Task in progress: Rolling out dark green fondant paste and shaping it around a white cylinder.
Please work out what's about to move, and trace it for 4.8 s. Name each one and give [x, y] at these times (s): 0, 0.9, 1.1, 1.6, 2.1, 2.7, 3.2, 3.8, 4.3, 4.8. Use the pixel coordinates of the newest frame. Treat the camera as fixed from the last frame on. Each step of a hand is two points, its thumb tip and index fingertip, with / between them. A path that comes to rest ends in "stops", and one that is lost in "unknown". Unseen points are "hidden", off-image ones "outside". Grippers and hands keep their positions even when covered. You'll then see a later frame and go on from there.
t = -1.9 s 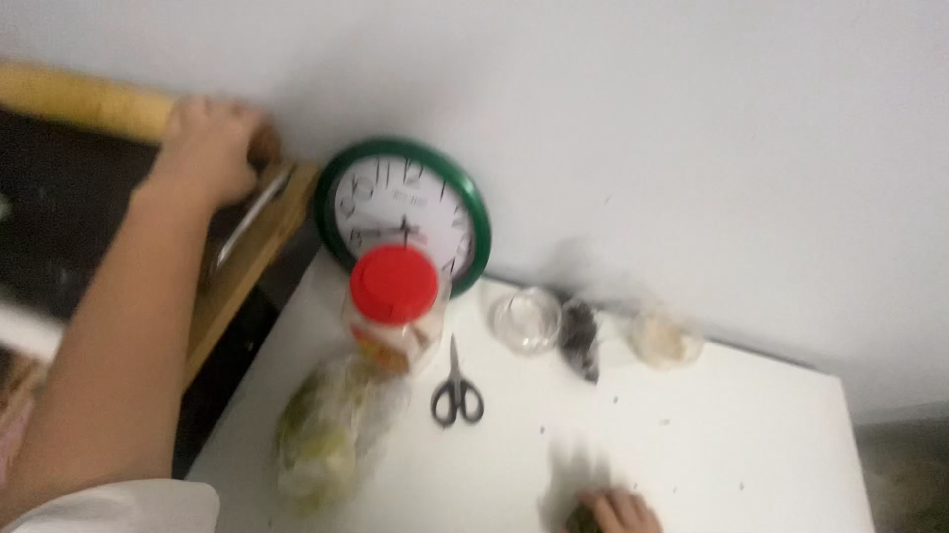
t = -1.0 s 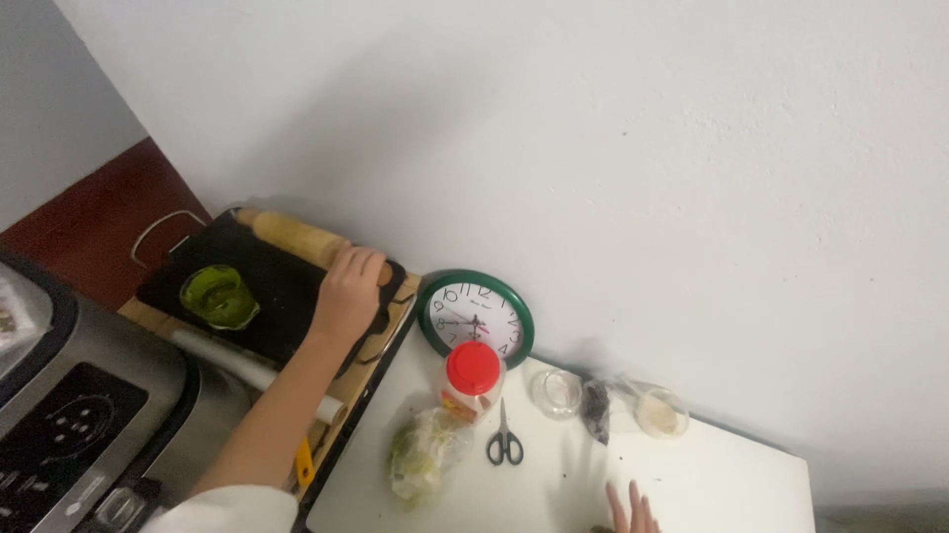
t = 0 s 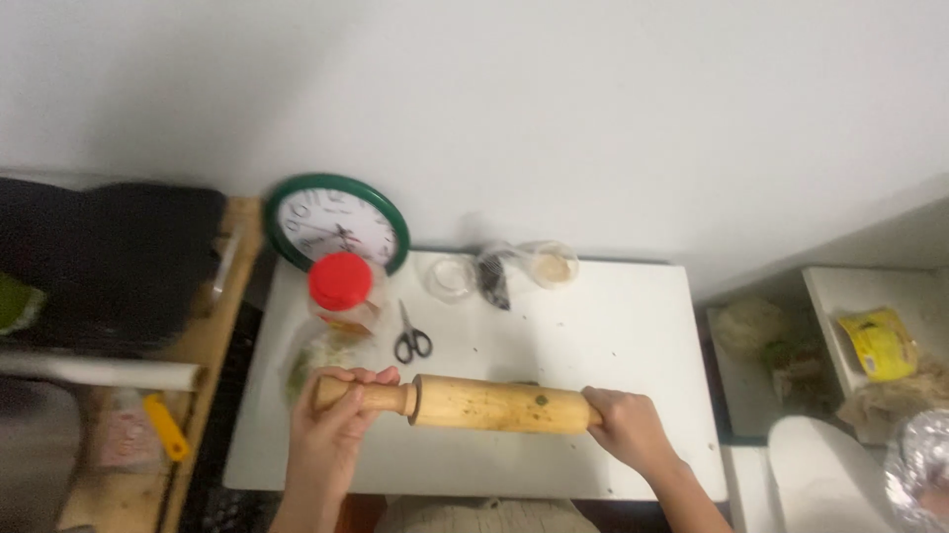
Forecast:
wooden rolling pin: [498, 406] [517, 381] [520, 382] [514, 375] [514, 374] [514, 383] [514, 393] [513, 350] [512, 380] [510, 381]
dark green fondant paste: [523, 385] [512, 407] [518, 389] [513, 405] [514, 418] [514, 415] [515, 425] stops
left hand: [357, 387]/[352, 379] [440, 355]/[428, 381] [439, 356]/[429, 379] [436, 347]/[424, 374] [435, 346]/[425, 369] [435, 350]/[424, 374] [434, 353]/[426, 375] [434, 324]/[424, 343] [434, 345]/[425, 366] [429, 352]/[422, 371]
right hand: [585, 409]/[582, 399] [599, 381]/[596, 361] [597, 385]/[599, 364] [593, 381]/[594, 364] [592, 381]/[592, 358] [594, 393]/[594, 372] [594, 404]/[596, 385] [590, 355]/[595, 339] [590, 371]/[592, 377] [593, 365]/[595, 360]

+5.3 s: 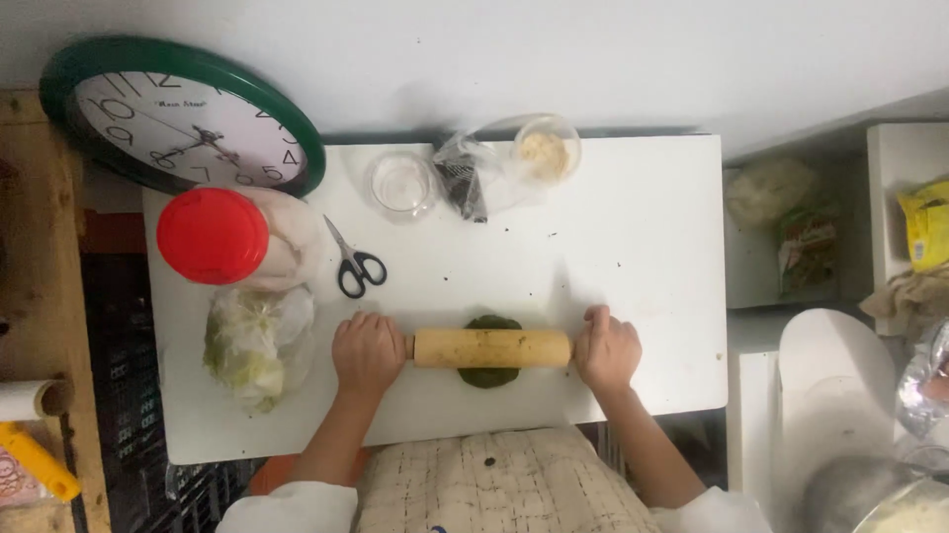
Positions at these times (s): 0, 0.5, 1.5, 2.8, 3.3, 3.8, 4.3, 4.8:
wooden rolling pin: [491, 349] [491, 343] [490, 372] [486, 376] [488, 397] [490, 362] stops
dark green fondant paste: [489, 352] [488, 346] [488, 335] [489, 331] [487, 335] [488, 330] [487, 345] [485, 325]
left hand: [388, 319]/[383, 338] [383, 324]/[378, 347] [389, 345]/[385, 364] [391, 357]/[387, 374] [392, 374]/[387, 393] [390, 343]/[388, 361] [391, 348]/[386, 368] [390, 350]/[386, 370]
right hand: [588, 317]/[590, 308] [606, 302]/[604, 300] [594, 330]/[592, 330] [583, 340]/[585, 334] [586, 350]/[584, 348] [589, 325]/[590, 323] [583, 333]/[584, 331] [582, 328]/[581, 326]

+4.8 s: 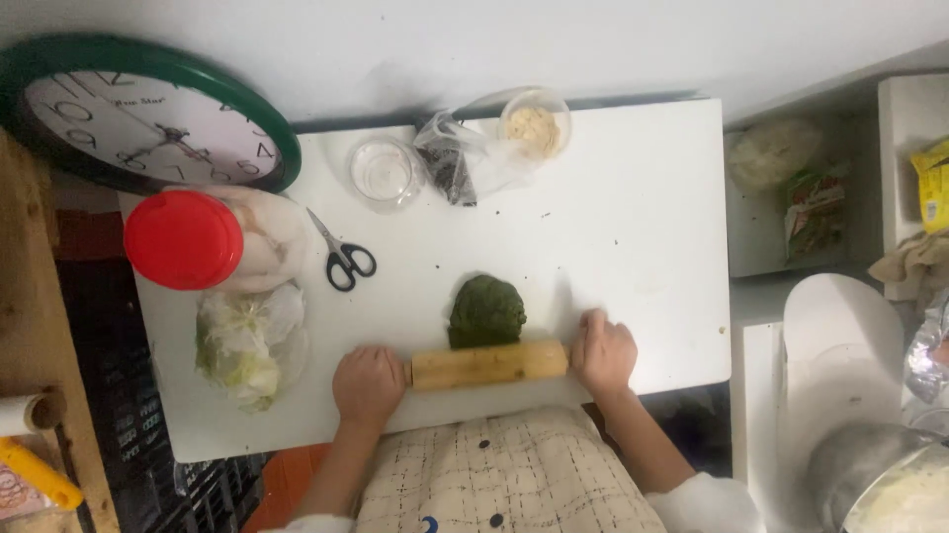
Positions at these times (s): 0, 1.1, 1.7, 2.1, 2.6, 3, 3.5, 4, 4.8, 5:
wooden rolling pin: [489, 364] [491, 353] [489, 348] [492, 345] [490, 336] [490, 356] [496, 379] [477, 418] [473, 433] [477, 427]
left hand: [388, 347]/[386, 367] [387, 335]/[384, 358] [388, 330]/[384, 350] [388, 325]/[385, 343] [387, 324]/[385, 346] [391, 337]/[386, 357] [394, 355]/[391, 370] [373, 403]/[370, 416] [360, 426]/[359, 443] [364, 419]/[364, 436]
right hand: [587, 320]/[587, 317] [593, 314]/[592, 313] [591, 308]/[591, 304] [592, 305]/[592, 303] [591, 304]/[592, 298] [594, 313]/[594, 314] [597, 331]/[596, 331] [549, 358]/[549, 341] [477, 367]/[479, 356] [482, 363]/[486, 350]

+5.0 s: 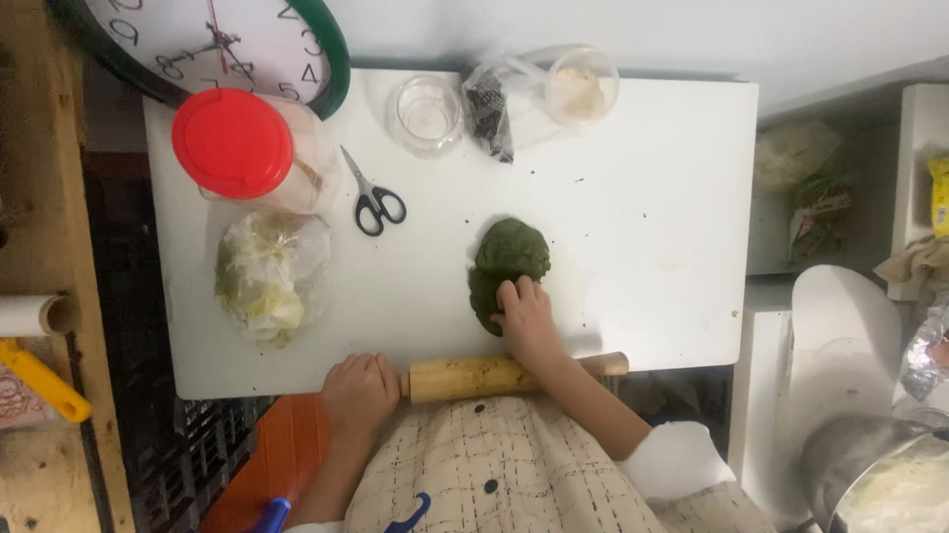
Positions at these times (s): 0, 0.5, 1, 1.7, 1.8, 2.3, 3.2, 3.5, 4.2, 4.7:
wooden rolling pin: [491, 376] [511, 330] [515, 343] [521, 360] [521, 361] [515, 289] [515, 246] [517, 228] [514, 239] [513, 227]
left hand: [382, 358]/[379, 377] [409, 305]/[406, 327] [414, 311]/[410, 328] [419, 341]/[413, 353] [419, 335]/[414, 349] [416, 260]/[411, 283] [411, 217]/[404, 238] [414, 212]/[406, 231] [412, 206]/[405, 227] [411, 200]/[404, 223]
right hand: [500, 315]/[506, 302] [591, 299]/[595, 314] [597, 312]/[598, 325] [610, 338]/[611, 347] [616, 326]/[617, 342] [604, 251]/[602, 267] [608, 213]/[605, 232] [610, 203]/[607, 222] [604, 208]/[602, 225] [601, 197]/[600, 213]

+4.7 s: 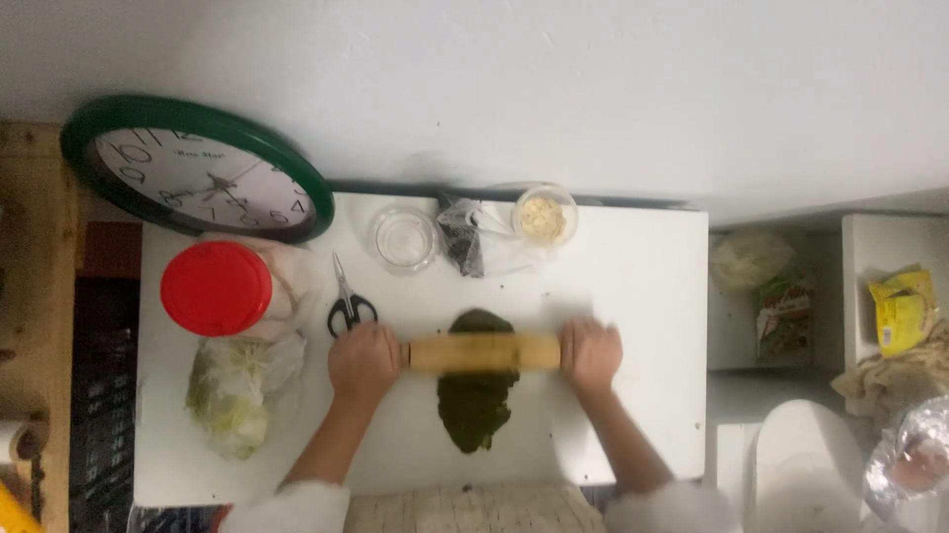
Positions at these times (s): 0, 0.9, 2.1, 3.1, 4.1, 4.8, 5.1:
wooden rolling pin: [485, 352] [481, 335] [489, 399] [484, 411] [483, 385] [482, 411] [481, 413]
dark green fondant paste: [477, 381] [476, 394] [478, 400] [477, 383] stops
left hand: [388, 329]/[381, 348] [385, 313]/[378, 329] [389, 377]/[380, 397] [388, 368]/[381, 384] [383, 361]/[375, 386] [385, 386]/[378, 401] [383, 371]/[379, 385]
right hand: [568, 325]/[568, 337] [565, 301]/[567, 311] [574, 370]/[574, 381] [579, 367]/[575, 385] [570, 367]/[568, 382] [570, 380]/[570, 393] [569, 371]/[570, 380]

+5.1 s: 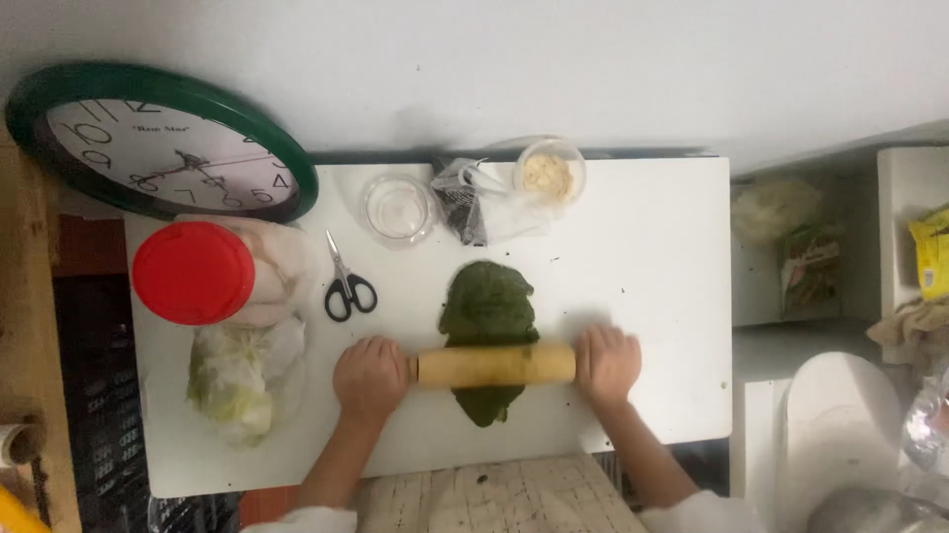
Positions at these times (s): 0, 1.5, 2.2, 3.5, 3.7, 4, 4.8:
wooden rolling pin: [495, 366] [495, 293] [494, 283] [490, 246] [490, 251] [488, 236] [487, 223]
dark green fondant paste: [488, 341] [487, 330] [485, 325] [488, 319] [488, 320] [488, 325] [488, 315]
left hand: [391, 329]/[388, 343] [386, 269]/[379, 281] [386, 262]/[382, 275] [378, 236]/[371, 245] [379, 240]/[375, 246] [376, 229]/[372, 235] [371, 214]/[368, 223]
right hand: [584, 318]/[586, 328] [583, 262]/[584, 269] [583, 245]/[585, 257] [581, 210]/[584, 223] [581, 214]/[583, 226] [581, 191]/[583, 204] [585, 188]/[587, 206]

